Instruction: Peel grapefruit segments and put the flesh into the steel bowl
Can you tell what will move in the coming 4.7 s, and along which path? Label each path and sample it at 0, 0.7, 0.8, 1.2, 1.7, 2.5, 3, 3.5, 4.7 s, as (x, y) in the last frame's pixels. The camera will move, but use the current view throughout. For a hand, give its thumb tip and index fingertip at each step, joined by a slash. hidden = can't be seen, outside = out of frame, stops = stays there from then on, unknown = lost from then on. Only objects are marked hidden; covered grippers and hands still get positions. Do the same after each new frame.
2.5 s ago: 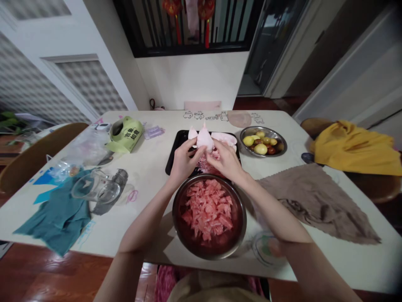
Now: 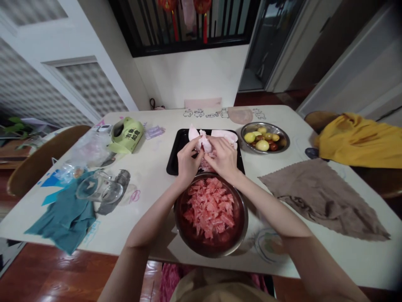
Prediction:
pink grapefruit segment: (205, 145) (203, 151) (203, 150) (203, 147) (201, 139) (188, 142) (196, 143) (201, 148) (203, 147)
left hand: (202, 150)/(203, 139) (198, 151)/(206, 137) (198, 150)/(206, 139) (196, 148)/(200, 140) (192, 141)/(193, 138) (193, 143)/(193, 140) (198, 144)/(193, 142) (196, 151)/(200, 147) (204, 150)/(203, 144)
right hand: (206, 151)/(203, 138) (208, 159)/(204, 147) (208, 160)/(204, 148) (214, 153)/(206, 146) (223, 136)/(219, 134) (204, 163)/(197, 163) (212, 144)/(209, 145) (207, 148)/(202, 147) (209, 145)/(209, 148)

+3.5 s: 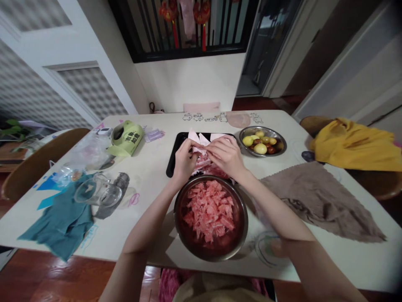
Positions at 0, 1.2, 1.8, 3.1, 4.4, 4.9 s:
left hand: (196, 154)/(200, 149) (204, 153)/(202, 147) (207, 154)/(205, 151) (210, 155)/(208, 137) (209, 156)/(207, 147) (209, 158)/(207, 144)
right hand: (207, 151)/(202, 150) (209, 148)/(209, 151) (209, 150)/(210, 153) (213, 148)/(212, 150) (209, 151)/(205, 151) (208, 153)/(203, 156)

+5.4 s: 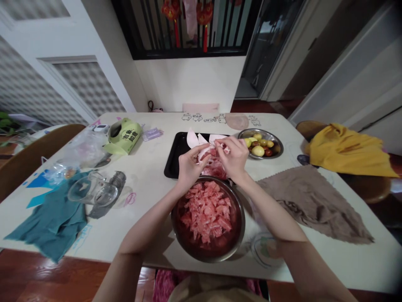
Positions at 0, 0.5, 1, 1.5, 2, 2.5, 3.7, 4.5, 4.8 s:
left hand: (212, 156)/(211, 147) (202, 149)/(197, 145) (201, 147)/(195, 152) (205, 153)/(206, 146) (206, 152)/(209, 152) (205, 154)/(209, 156) (199, 151)/(203, 153) (201, 149)/(203, 150) (205, 151)/(204, 149)
right hand: (217, 143)/(215, 144) (206, 148)/(208, 137) (206, 150)/(209, 138) (207, 151)/(206, 140) (207, 152)/(203, 141) (207, 155)/(202, 141) (204, 155)/(202, 148) (203, 155)/(202, 144) (203, 155)/(203, 142)

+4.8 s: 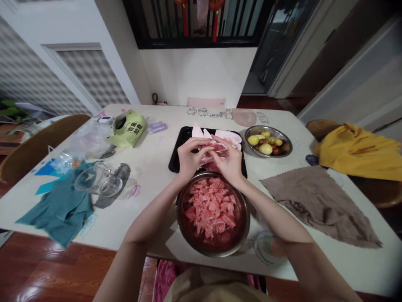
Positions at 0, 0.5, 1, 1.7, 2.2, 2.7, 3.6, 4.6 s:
pink grapefruit segment: (212, 148) (212, 151) (215, 148) (222, 142) (219, 145) (214, 147) (208, 137) (216, 139)
left hand: (213, 147)/(212, 145) (202, 144)/(206, 147) (193, 132)/(191, 137) (207, 156)/(203, 156) (208, 145)/(211, 138) (214, 147)/(212, 142) (204, 137)/(202, 133) (209, 145)/(216, 140)
right hand: (210, 150)/(211, 137) (207, 153)/(207, 142) (208, 150)/(210, 138) (213, 144)/(219, 136) (212, 148)/(215, 144) (213, 149)/(214, 143) (225, 151)/(217, 151) (224, 144)/(220, 145)

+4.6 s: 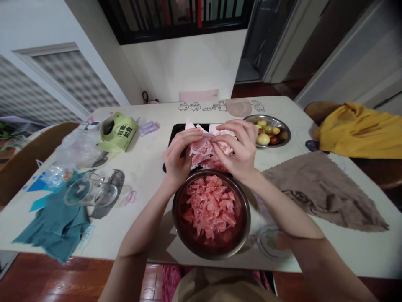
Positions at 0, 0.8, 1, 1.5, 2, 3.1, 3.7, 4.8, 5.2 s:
pink grapefruit segment: (205, 137) (196, 135) (202, 140) (206, 144) (204, 141) (207, 147) (208, 152) (204, 150) (208, 149)
left hand: (197, 144)/(204, 139) (193, 136)/(189, 130) (200, 140)/(196, 133) (206, 146)/(206, 143) (207, 146)/(205, 137) (206, 152)/(212, 147) (206, 150)/(210, 147) (198, 145)/(201, 142) (203, 147)/(207, 144)
right hand: (215, 141)/(211, 142) (220, 145)/(212, 147) (215, 138)/(210, 139) (212, 144)/(210, 146) (212, 144)/(209, 145) (211, 149)/(207, 147) (213, 148)/(208, 150) (215, 146)/(212, 148) (214, 146)/(212, 149)

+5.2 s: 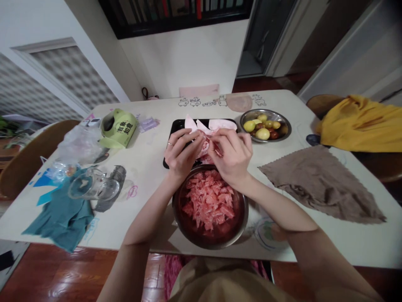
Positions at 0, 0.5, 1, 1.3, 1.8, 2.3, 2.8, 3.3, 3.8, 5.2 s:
pink grapefruit segment: (206, 143) (204, 141) (205, 143) (206, 143) (201, 144) (197, 144) (203, 141) (203, 139) (206, 138) (202, 144)
left hand: (202, 141)/(205, 138) (199, 141)/(204, 137) (200, 139)/(202, 136) (203, 141)/(206, 139) (194, 138)/(200, 139) (189, 131)/(189, 137) (188, 132)/(190, 132) (207, 140)/(205, 134) (204, 138)/(207, 134) (209, 145)/(207, 142)
right hand: (213, 140)/(211, 143) (211, 142)/(207, 144) (207, 142)/(205, 140) (210, 140)/(207, 143) (206, 145)/(202, 147) (205, 145)/(203, 148) (212, 138)/(210, 141) (209, 139)/(208, 140) (212, 135)/(211, 138) (208, 140)/(203, 138)

